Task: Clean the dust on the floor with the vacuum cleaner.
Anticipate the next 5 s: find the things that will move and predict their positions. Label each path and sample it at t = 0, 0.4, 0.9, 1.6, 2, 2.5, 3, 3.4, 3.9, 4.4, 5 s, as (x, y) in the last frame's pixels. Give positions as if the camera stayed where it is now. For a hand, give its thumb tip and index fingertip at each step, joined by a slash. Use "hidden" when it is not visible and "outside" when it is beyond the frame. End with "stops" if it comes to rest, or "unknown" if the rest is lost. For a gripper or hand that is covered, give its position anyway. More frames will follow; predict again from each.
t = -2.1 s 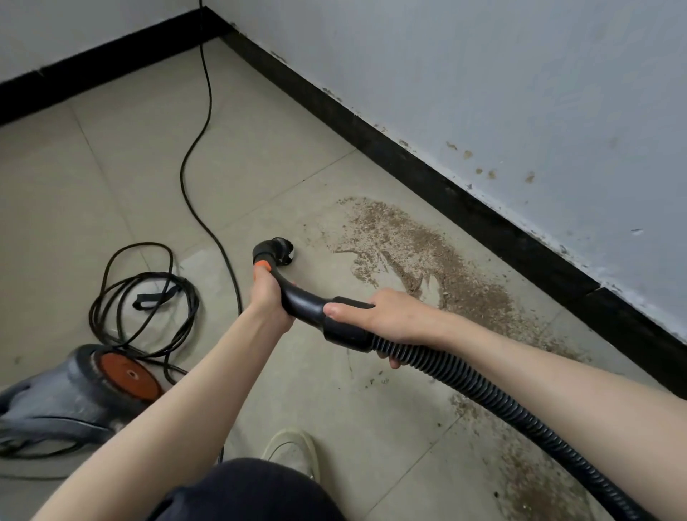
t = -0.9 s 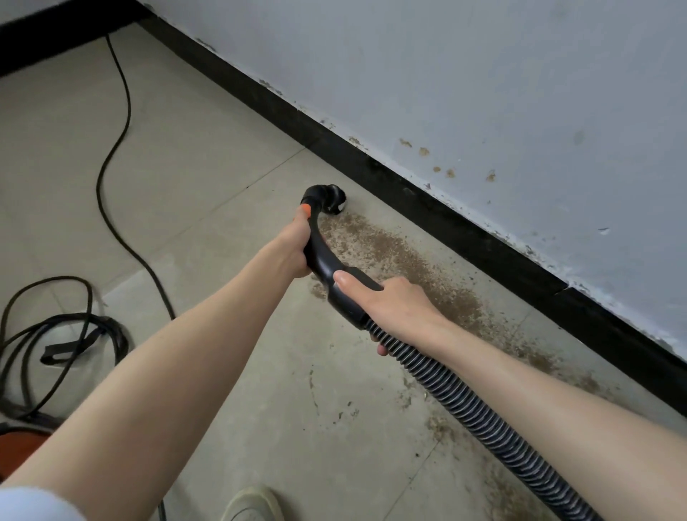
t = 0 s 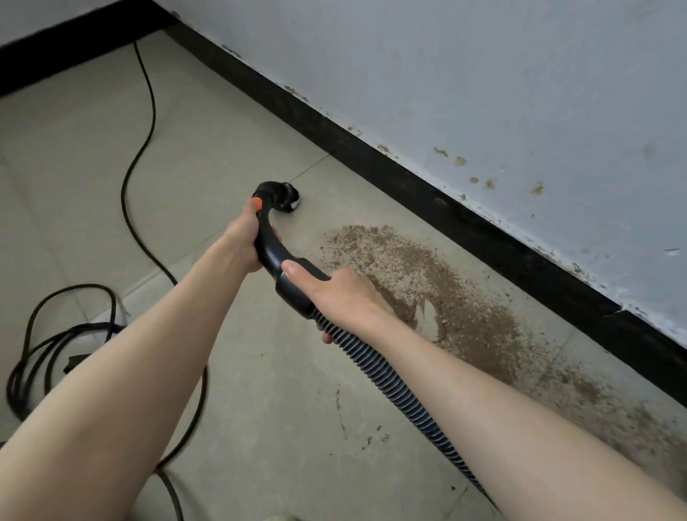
black vacuum hose handle with orange collar and brush nozzle: (273, 251) (321, 237) (356, 240) (337, 149) hidden hidden hidden hidden hidden hidden hidden
left hand: (269, 199)/(276, 225) (325, 185)/(330, 221) (354, 205)/(363, 234) (345, 108)/(354, 135) unknown
right hand: (283, 263)/(314, 303) (326, 251)/(349, 292) (363, 261)/(362, 310) (382, 85)/(374, 143) unknown

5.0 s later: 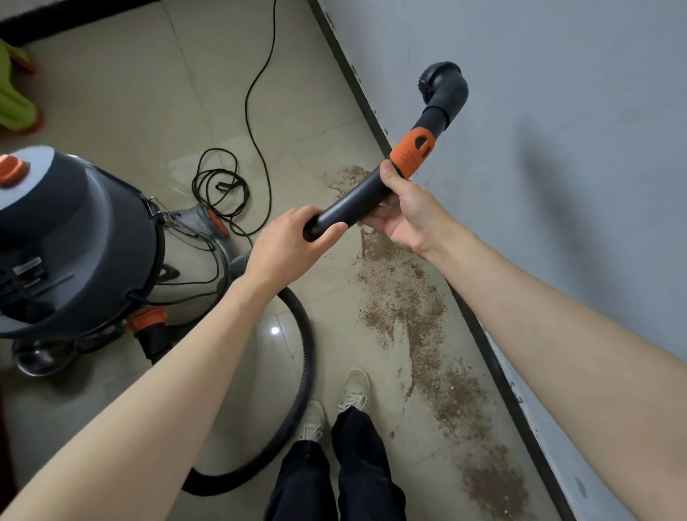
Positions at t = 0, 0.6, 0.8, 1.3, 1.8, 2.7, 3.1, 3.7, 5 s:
black vacuum hose handle with orange collar and brush nozzle: (367, 193) (311, 178) (315, 153) (323, 116) (308, 193) (300, 212) (291, 212) (298, 217) (348, 209)
left hand: (343, 223)/(327, 220) (298, 202)/(279, 216) (303, 177)/(289, 192) (323, 134)/(318, 146) (309, 199)/(312, 208) (301, 187)/(304, 198) (288, 180)/(297, 188) (295, 192)/(302, 209) (348, 185)/(349, 195)
right hand: (376, 167)/(368, 179) (315, 146)/(314, 160) (315, 121)/(318, 139) (315, 84)/(324, 96) (303, 180)/(308, 181) (293, 209)/(295, 214) (283, 222)/(289, 230) (293, 225)/(302, 230) (339, 212)/(345, 222)

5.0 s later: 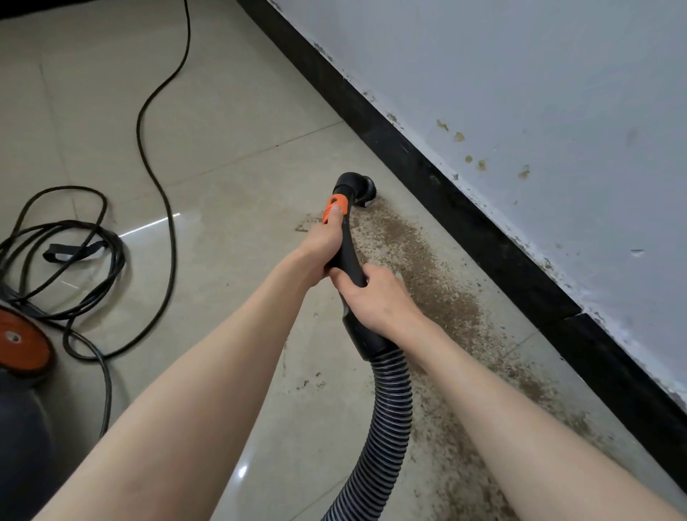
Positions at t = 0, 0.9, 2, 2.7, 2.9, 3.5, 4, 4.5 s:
black vacuum hose handle with orange collar and brush nozzle: (347, 256) (295, 252) (321, 282) (417, 279) (387, 267) (271, 330) (306, 346) (352, 312)
left hand: (338, 203)/(340, 233) (285, 194)/(292, 227) (315, 223)/(326, 258) (415, 221)/(412, 257) (384, 208)/(386, 244) (262, 269)/(276, 295) (294, 287)/(308, 318) (344, 254)/(350, 286)
right hand: (328, 264)/(345, 288) (272, 265)/(294, 291) (301, 301)/(325, 318) (399, 292)/(417, 320) (371, 284)/(392, 311) (250, 369)/(289, 385) (294, 374)/(323, 402) (343, 330)/(368, 365)

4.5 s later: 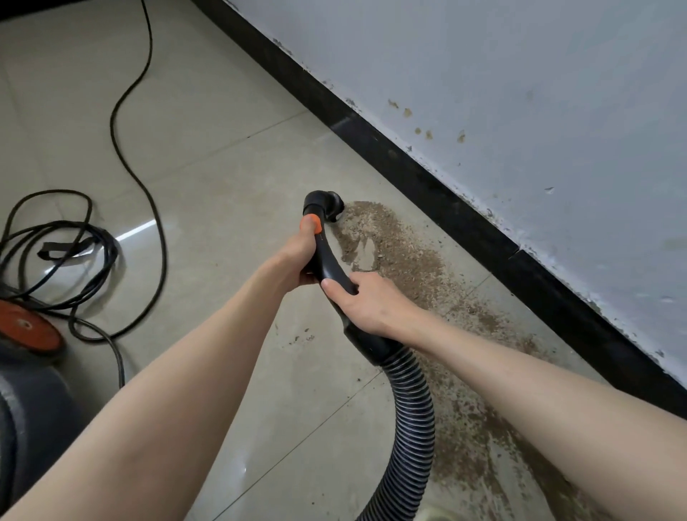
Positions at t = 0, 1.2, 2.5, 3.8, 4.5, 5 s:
black vacuum hose handle with orange collar and brush nozzle: (328, 265) (366, 211) (198, 342) (330, 302) (400, 291) (438, 309)
left hand: (318, 220)/(326, 247) (363, 170)/(366, 197) (165, 288)/(186, 306) (315, 251)/(325, 275) (387, 237)/(386, 262) (428, 252)/(429, 282)
right hand: (321, 275)/(345, 302) (355, 214)/(374, 241) (186, 369)/(231, 383) (319, 321)/(345, 346) (394, 307)/(414, 333) (434, 325)/(450, 355)

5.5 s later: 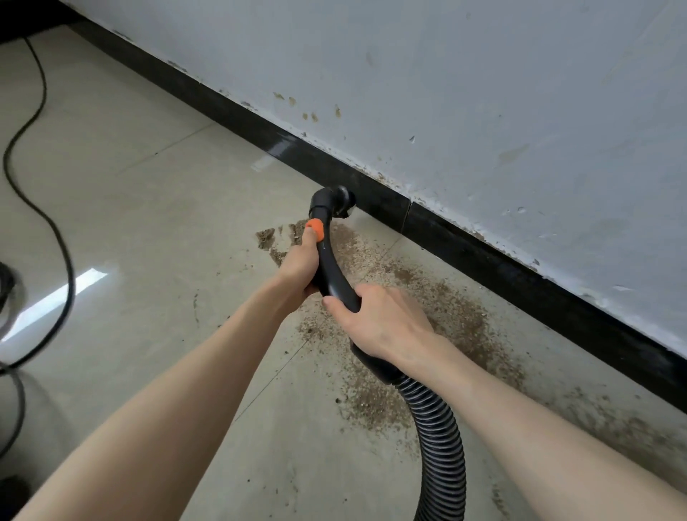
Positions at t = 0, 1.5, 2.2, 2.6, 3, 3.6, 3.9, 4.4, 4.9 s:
black vacuum hose handle with orange collar and brush nozzle: (332, 276) (242, 340) (228, 458) (248, 451) (289, 426) (288, 364) (269, 322) (282, 306) (281, 328)
left hand: (313, 228)/(326, 255) (224, 295)/(242, 316) (186, 396)/(207, 407) (218, 388)/(236, 406) (263, 365)/(276, 386) (265, 312)/(277, 330) (250, 282)/(260, 296) (267, 265)/(275, 280) (263, 282)/(274, 301)
right hand: (321, 292)/(347, 312) (237, 366)/(274, 383) (231, 501)/(279, 501) (244, 489)/(298, 516) (289, 460)/(332, 489) (283, 388)/(319, 414) (264, 340)/(297, 366) (275, 323)/(303, 347) (275, 347)/(309, 371)

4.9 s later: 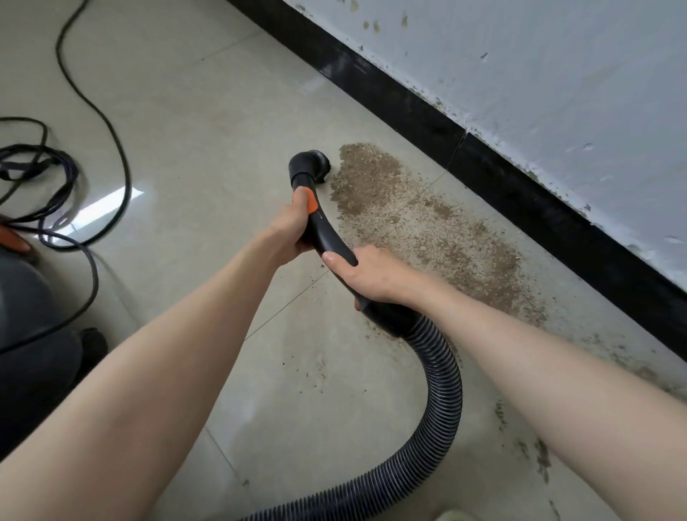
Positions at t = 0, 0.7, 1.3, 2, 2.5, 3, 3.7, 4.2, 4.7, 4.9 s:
black vacuum hose handle with orange collar and brush nozzle: (325, 237) (343, 210) (361, 196) (378, 198) (387, 203) (411, 218) (339, 169) (384, 189) (455, 268) (434, 259)
left hand: (310, 194)/(319, 214) (332, 174)/(336, 187) (352, 155)/(356, 174) (371, 153)/(375, 174) (383, 161)/(384, 178) (408, 170)/(407, 196) (334, 122)/(334, 147) (385, 141)/(385, 169) (463, 210)/(459, 241) (439, 196)/(435, 230)
right hand: (321, 250)/(349, 277) (339, 220)/(358, 259) (354, 204)/(371, 239) (371, 206)/(391, 244) (380, 210)/(397, 252) (402, 225)/(416, 268) (336, 176)/(347, 215) (382, 197)/(388, 242) (456, 282)/(471, 333) (426, 272)/(435, 321)

